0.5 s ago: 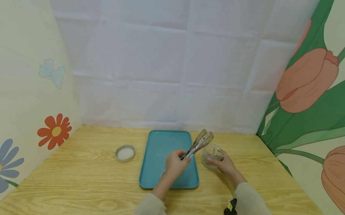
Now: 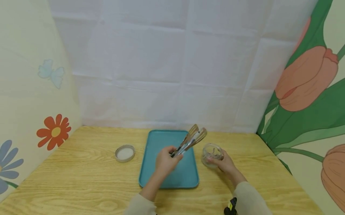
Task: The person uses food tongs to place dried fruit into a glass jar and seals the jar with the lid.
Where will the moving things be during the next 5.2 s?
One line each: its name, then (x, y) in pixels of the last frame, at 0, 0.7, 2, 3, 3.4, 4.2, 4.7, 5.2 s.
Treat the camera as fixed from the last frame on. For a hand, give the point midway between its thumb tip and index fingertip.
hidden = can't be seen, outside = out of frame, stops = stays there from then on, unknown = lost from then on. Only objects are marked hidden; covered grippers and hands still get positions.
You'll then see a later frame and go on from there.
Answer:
metal food tongs: (181, 149) (168, 153) (148, 168) (146, 174) (146, 174) (146, 171) (149, 164) (155, 154)
pink dried fruit strip: (166, 171) (166, 171) (166, 171) (166, 171) (167, 170) (167, 167) (168, 158) (173, 146)
left hand: (175, 154) (161, 158) (141, 174) (135, 180) (135, 181) (136, 178) (140, 170) (146, 160)

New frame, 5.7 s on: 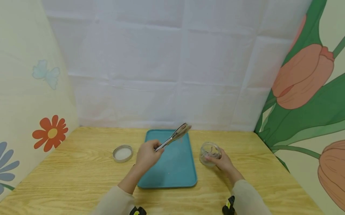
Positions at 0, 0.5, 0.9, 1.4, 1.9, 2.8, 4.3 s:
metal food tongs: (165, 143) (185, 139) (192, 141) (195, 146) (195, 150) (192, 151) (148, 133)
pink dried fruit strip: (183, 134) (201, 130) (207, 132) (208, 138) (208, 144) hidden hidden
left hand: (157, 149) (176, 146) (183, 147) (186, 152) (186, 156) (184, 156) (141, 139)

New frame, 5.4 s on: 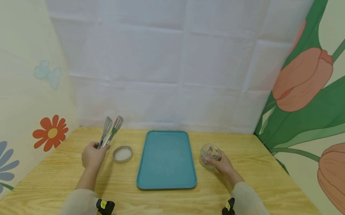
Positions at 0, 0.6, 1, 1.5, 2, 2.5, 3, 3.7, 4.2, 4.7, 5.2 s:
metal food tongs: (106, 140) (100, 150) (99, 153) (98, 155) (97, 155) (97, 156) (97, 156) (94, 160) stops
left hand: (98, 146) (92, 154) (91, 157) (90, 160) (89, 161) (88, 162) (88, 159) (108, 148) (115, 153) (117, 157) (117, 156)

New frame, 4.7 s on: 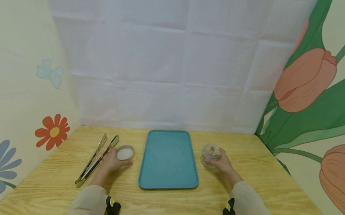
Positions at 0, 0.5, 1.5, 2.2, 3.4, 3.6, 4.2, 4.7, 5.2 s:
clear glass jar: (211, 155) (211, 156) (211, 152) (204, 144) (184, 144) (182, 145) (180, 149) (177, 149) (176, 151)
round white jar lid: (125, 153) (126, 153) (123, 147) (135, 138) (159, 140) (161, 140) (162, 139) (161, 136) (168, 135)
left hand: (119, 156) (119, 155) (117, 147) (129, 138) (153, 139) (155, 140) (157, 138) (157, 134) (164, 133)
right hand: (206, 154) (206, 154) (204, 149) (197, 142) (177, 143) (175, 144) (172, 147) (170, 147) (167, 148)

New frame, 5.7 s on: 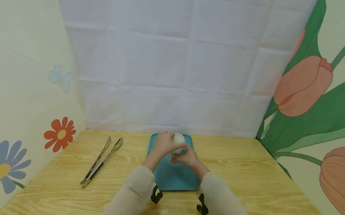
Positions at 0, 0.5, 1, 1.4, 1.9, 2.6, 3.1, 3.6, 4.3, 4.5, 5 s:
round white jar lid: (177, 140) (179, 143) (178, 144) (178, 144) (178, 145) (180, 148) (179, 147) (179, 146) (179, 148) (178, 146) (179, 144)
left hand: (175, 141) (177, 145) (176, 147) (175, 146) (174, 148) (176, 145) (178, 139) (176, 145) (178, 148) (179, 143) (174, 145)

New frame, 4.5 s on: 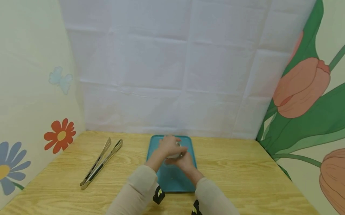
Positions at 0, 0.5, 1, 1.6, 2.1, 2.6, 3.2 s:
clear glass jar: (172, 159) (172, 160) (172, 160) (171, 161) (175, 157) (189, 150) (209, 153)
round white jar lid: (177, 148) (178, 146) (178, 148) (178, 149) (177, 147) (191, 144) (211, 147)
left hand: (178, 144) (173, 146) (175, 150) (175, 150) (175, 139) (159, 135) unknown
right hand: (163, 153) (168, 154) (164, 152) (164, 154) (167, 151) (183, 148) (203, 151)

